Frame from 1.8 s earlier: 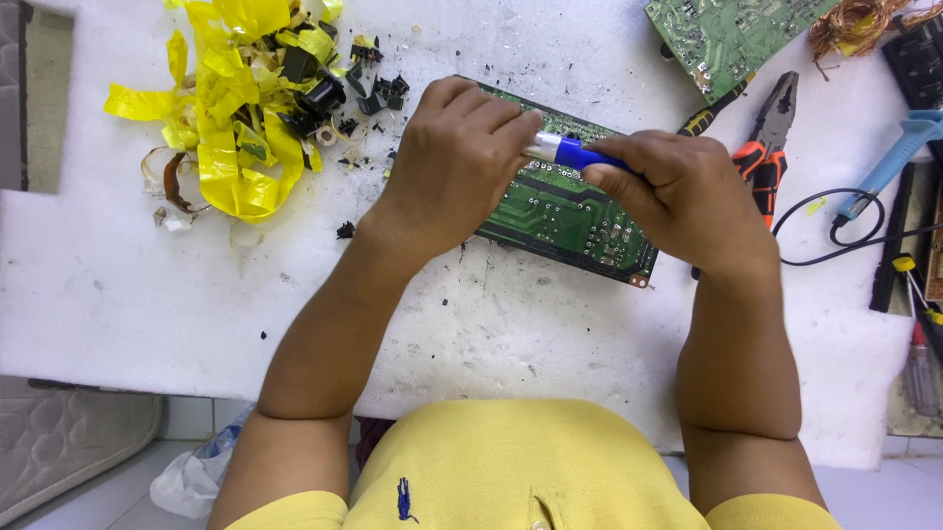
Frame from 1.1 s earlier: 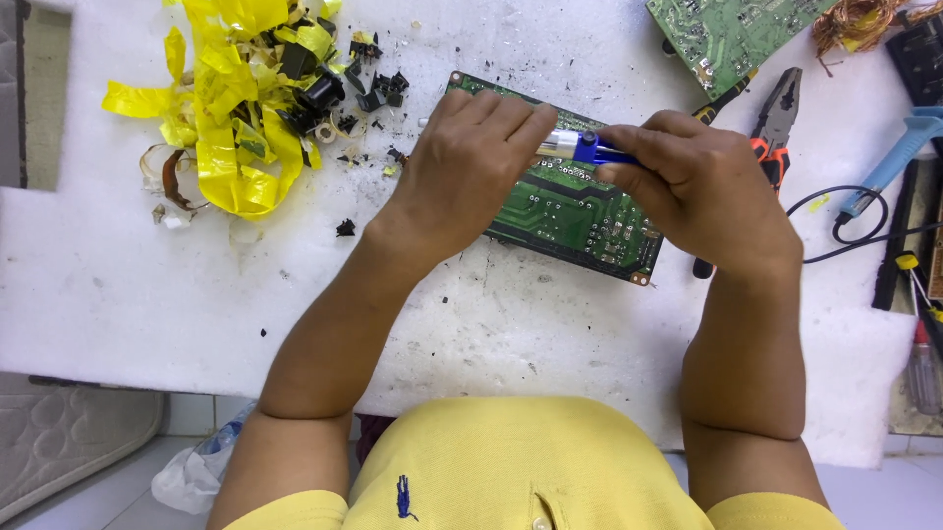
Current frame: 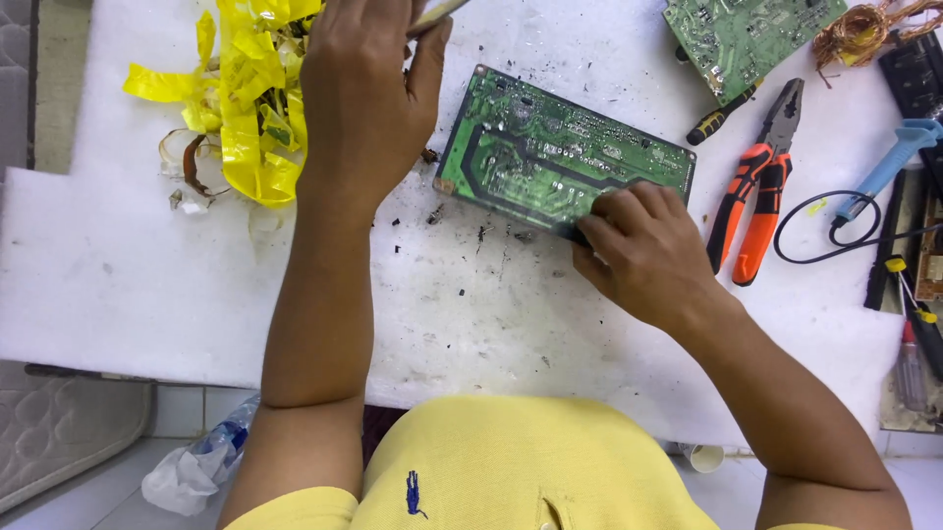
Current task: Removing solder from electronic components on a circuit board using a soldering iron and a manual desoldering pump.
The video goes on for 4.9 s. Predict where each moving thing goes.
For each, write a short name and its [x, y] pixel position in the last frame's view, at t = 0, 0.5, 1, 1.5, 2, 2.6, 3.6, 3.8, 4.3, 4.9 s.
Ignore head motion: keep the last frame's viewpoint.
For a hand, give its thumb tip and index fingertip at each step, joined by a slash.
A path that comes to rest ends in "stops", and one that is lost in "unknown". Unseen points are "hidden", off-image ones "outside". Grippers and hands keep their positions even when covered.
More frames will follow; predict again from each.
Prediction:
blue and silver desoldering pump: [439, 13] [375, 17] [359, 26] [366, 54] [432, 80] [420, 114] [437, 100] [415, 80] [462, 69] [610, 133]
rectangular green circuit board with dark border: [564, 159] [580, 73] [590, 77] [556, 129] [561, 151] stops
light blue soldering iron: [915, 135] [915, 135] [915, 135] [915, 135] [915, 135] [915, 135] [915, 135] [915, 135] [915, 135] [803, 82]
left hand: [439, 23]/outside outside/[378, 5] outside outside/[377, 17] [415, 128]/[403, 112] [407, 163]/[392, 150] [450, 135]/[415, 137] [442, 91]/[416, 115] [492, 101]/[482, 93] [648, 105]/[653, 79]
right hand: [572, 235]/[583, 222] [650, 79]/[642, 82] [667, 79]/[664, 76] [583, 179]/[585, 176] [616, 223]/[622, 226] [774, 181]/[778, 174] [887, 198]/[884, 200] [879, 200]/[871, 165] [869, 190]/[852, 169] [832, 132]/[834, 145]

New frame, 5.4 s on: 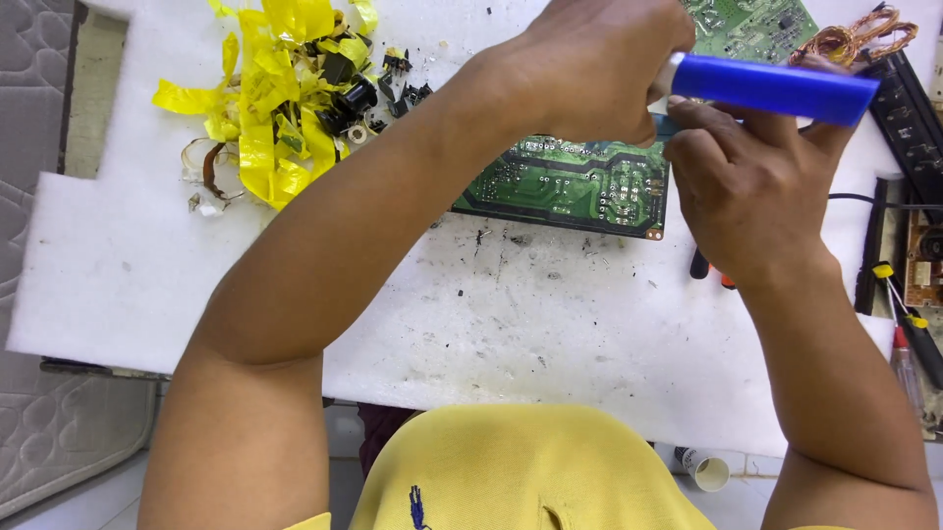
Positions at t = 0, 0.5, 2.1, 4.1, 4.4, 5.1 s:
blue and silver desoldering pump: [675, 74] [689, 70] [457, 52] hidden hidden [427, 79]
light blue soldering iron: [663, 127] [677, 96] hidden [713, 111] [700, 143] [631, 176]
left hand: [642, 142]/[656, 97] [651, 100]/[672, 72] [448, 0]/[467, 11] unknown
right hand: [687, 119]/[686, 158] [656, 182]/[668, 206] unknown

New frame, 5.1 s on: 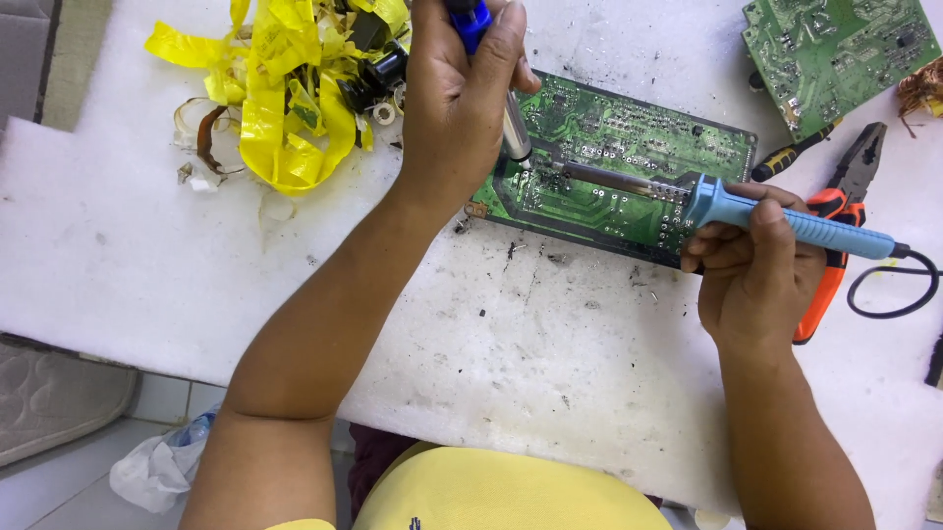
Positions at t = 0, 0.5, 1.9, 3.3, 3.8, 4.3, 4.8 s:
blue and silver desoldering pump: [480, 52] [479, 51] [497, 31] [439, 90] [443, 96] [444, 97] [450, 95]
light blue soldering iron: [707, 202] [695, 204] [657, 231] [653, 243] [675, 224] [677, 215] [665, 211]
left hand: [514, 19]/outside [515, 20]/outside [536, 10]/outside [466, 73]/[462, 56] [471, 79]/[471, 63] [475, 81]/[471, 65] [482, 86]/[477, 62]
right hand: [767, 203]/[737, 195] [748, 203]/[719, 197] [684, 244]/[681, 225] [680, 259]/[683, 236] [724, 218]/[710, 214] [732, 206]/[713, 211] [709, 192]/[704, 204]

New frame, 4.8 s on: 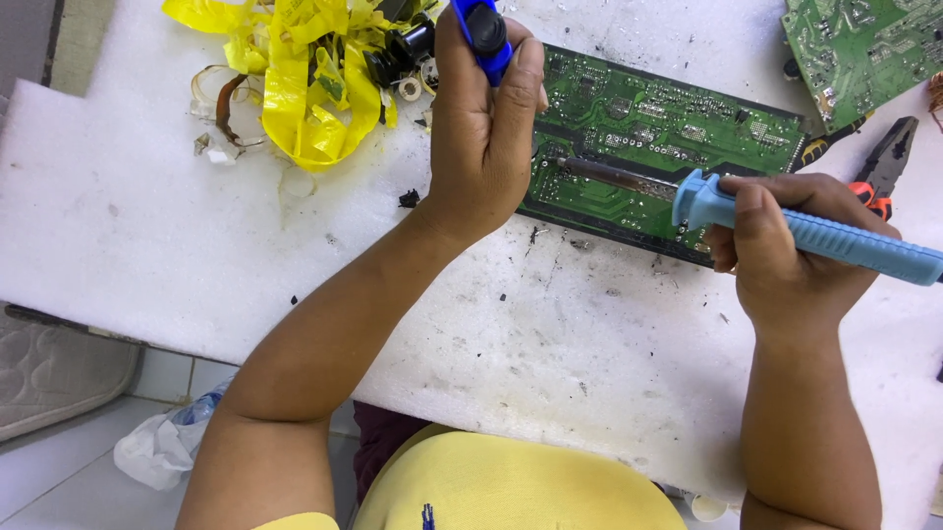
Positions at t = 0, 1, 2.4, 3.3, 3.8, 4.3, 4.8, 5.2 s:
blue and silver desoldering pump: [497, 72] [500, 72] [495, 74] [501, 76] [514, 65] [395, 49] [415, 54] [459, 65]
light blue soldering iron: [698, 202] [675, 207] [674, 241] [694, 226] [788, 189] [730, 200] [716, 209] [712, 208]
left hand: [531, 63]/[527, 37] [534, 59]/[526, 28] [527, 60]/[524, 43] [529, 64]/[526, 28] [554, 56]/[561, 28] outside/[403, 46] outside/[428, 45] [474, 10]/[475, 28]
right hand: [746, 183]/[739, 195] [703, 192]/[714, 200] [677, 260]/[687, 247] [721, 228]/[724, 219] [840, 193]/[828, 184] [777, 200]/[763, 194] [764, 218]/[755, 206] [758, 218]/[749, 206]

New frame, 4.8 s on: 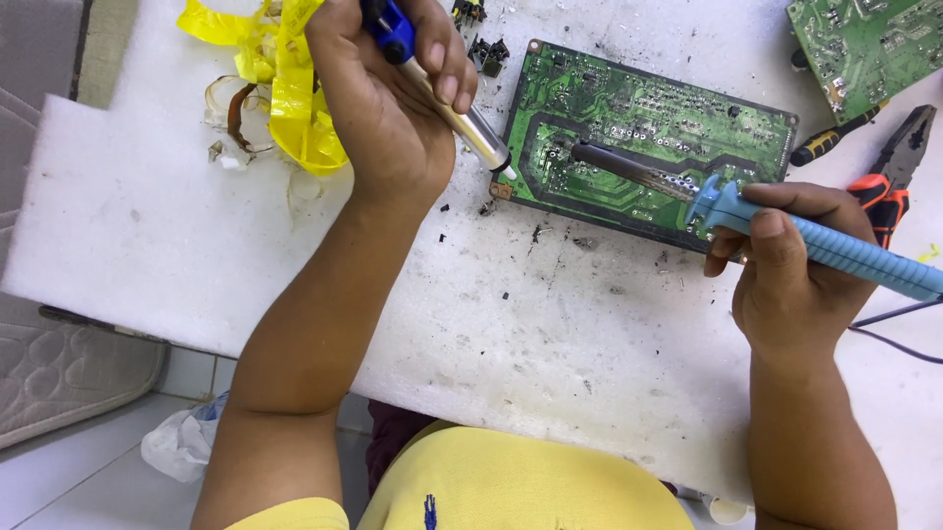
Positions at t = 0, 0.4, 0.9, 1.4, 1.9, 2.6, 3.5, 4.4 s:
blue and silver desoldering pump: [404, 59] [450, 67] [472, 78] [482, 84] [487, 88] [476, 80] [479, 77] [394, 73]
light blue soldering iron: [718, 203] [713, 202] [703, 201] [702, 196] [697, 184] [701, 154] [702, 177] [822, 167]
left hand: outside/[417, 49] [461, 13]/[464, 31] [508, 46]/[515, 21] [514, 51]/[521, 30] [522, 55]/[531, 41] [514, 52]/[508, 32] [506, 57]/[503, 41] outside/[417, 68]
right hand: [766, 212]/[758, 199] [760, 212]/[752, 200] [753, 201]/[742, 194] [751, 190]/[740, 189] [744, 173]/[733, 172] [732, 140]/[726, 135] [733, 165]/[729, 163] [904, 153]/[853, 150]

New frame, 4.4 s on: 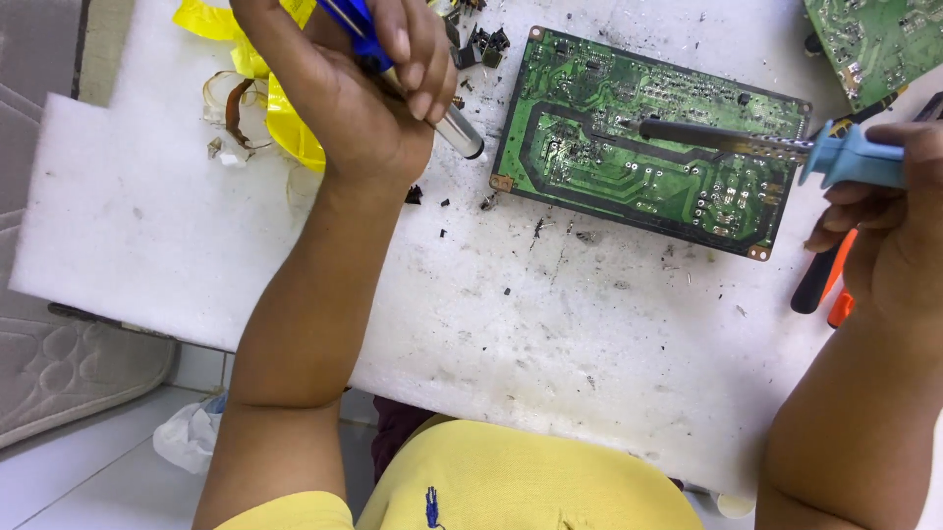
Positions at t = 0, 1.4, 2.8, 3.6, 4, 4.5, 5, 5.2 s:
blue and silver desoldering pump: [383, 66] [436, 61] [494, 80] [509, 96] [511, 100] [508, 97] [511, 87] [507, 90]
light blue soldering iron: [837, 156] [661, 141] [881, 170] [756, 213] [750, 216] [738, 228] [727, 236] [728, 236]
left hand: outside/[408, 60] [402, 32]/[437, 3] [521, 65]/[519, 23] [539, 82]/[544, 40] [542, 87]/[547, 44] [539, 86]/[534, 27] [543, 73]/[538, 29] [538, 77]/[531, 27]
right hand: [925, 141]/[871, 138] [623, 212]/[664, 174] outside/[911, 159] [839, 214]/[798, 213] [831, 217]/[793, 214] [804, 235]/[777, 224] [776, 256]/[759, 233] [778, 256]/[763, 232]

